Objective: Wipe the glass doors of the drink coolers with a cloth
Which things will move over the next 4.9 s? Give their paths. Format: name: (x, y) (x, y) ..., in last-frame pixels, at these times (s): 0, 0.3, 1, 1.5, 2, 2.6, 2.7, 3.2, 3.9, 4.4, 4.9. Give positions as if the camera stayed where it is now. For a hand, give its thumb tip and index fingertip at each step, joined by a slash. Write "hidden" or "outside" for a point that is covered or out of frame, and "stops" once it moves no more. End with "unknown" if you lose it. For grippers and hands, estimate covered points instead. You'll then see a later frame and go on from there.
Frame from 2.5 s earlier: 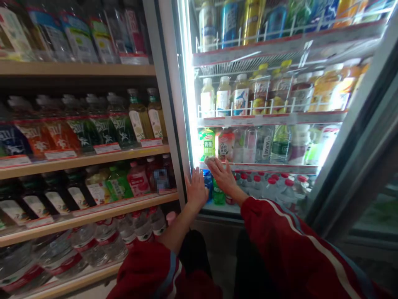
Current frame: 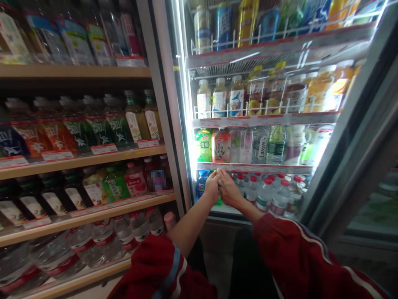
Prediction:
small white cloth: (220, 174) (243, 146) (236, 166) (239, 166) (245, 163) (246, 163) (245, 158) (230, 161) (223, 164) (222, 160) (221, 161)
left hand: (224, 172)/(223, 173) (229, 178)/(227, 169) (231, 191)/(233, 174) (229, 190)/(229, 173) (233, 188)/(234, 171) (235, 185)/(237, 169) (233, 185)/(234, 168) (219, 185)/(220, 169) (216, 186)/(215, 169) stops
right hand: (220, 184)/(215, 170) (239, 161)/(236, 148) (239, 180)/(230, 169) (242, 178)/(235, 166) (246, 176)/(239, 163) (247, 176)/(240, 164) (246, 173)/(240, 160) (233, 175)/(225, 163) (227, 177)/(218, 167) stops

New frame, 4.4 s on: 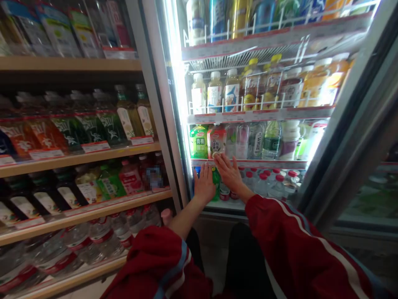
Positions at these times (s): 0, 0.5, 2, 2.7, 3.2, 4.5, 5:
small white cloth: (217, 156) (216, 157) (197, 157) (189, 145) (188, 146) (204, 146) (210, 149)
left hand: (211, 183)/(210, 167) (212, 183)/(211, 167) (191, 181)/(189, 164) (187, 178)/(185, 162) (186, 178)/(184, 161) (196, 174)/(195, 157) (199, 172)/(199, 156)
right hand: (221, 171)/(213, 160) (221, 171)/(212, 161) (202, 168)/(193, 160) (193, 158)/(185, 150) (192, 156)/(183, 149) (209, 157)/(199, 148) (215, 159)/(205, 150)

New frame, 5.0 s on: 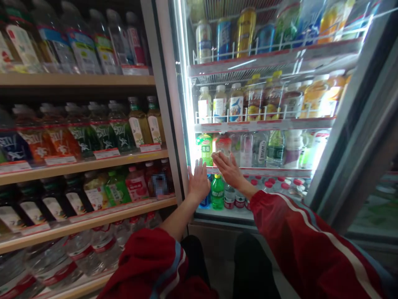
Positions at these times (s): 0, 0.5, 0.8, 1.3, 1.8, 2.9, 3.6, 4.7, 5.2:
small white cloth: (216, 156) (224, 149) (220, 158) (223, 155) (226, 149) (241, 161) (261, 160) (275, 160) (275, 164)
right hand: (221, 166)/(211, 157) (225, 163)/(218, 152) (224, 168)/(215, 158) (227, 166)/(219, 155) (227, 163)/(220, 152) (245, 173)/(237, 162) (260, 173)/(255, 159) (273, 174)/(268, 161) (276, 177)/(272, 164)

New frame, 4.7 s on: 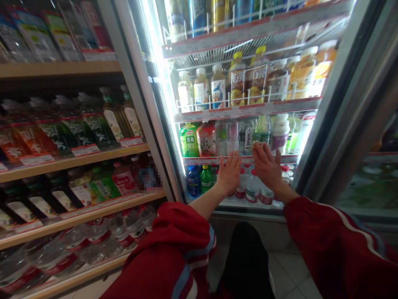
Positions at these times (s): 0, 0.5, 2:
small white cloth: (257, 147) (258, 152) (286, 151)
left hand: (237, 171)/(240, 157) (243, 171)/(247, 158) (257, 175)/(264, 160)
right hand: (255, 162)/(250, 149) (258, 165)/(253, 152) (282, 165)/(281, 150)

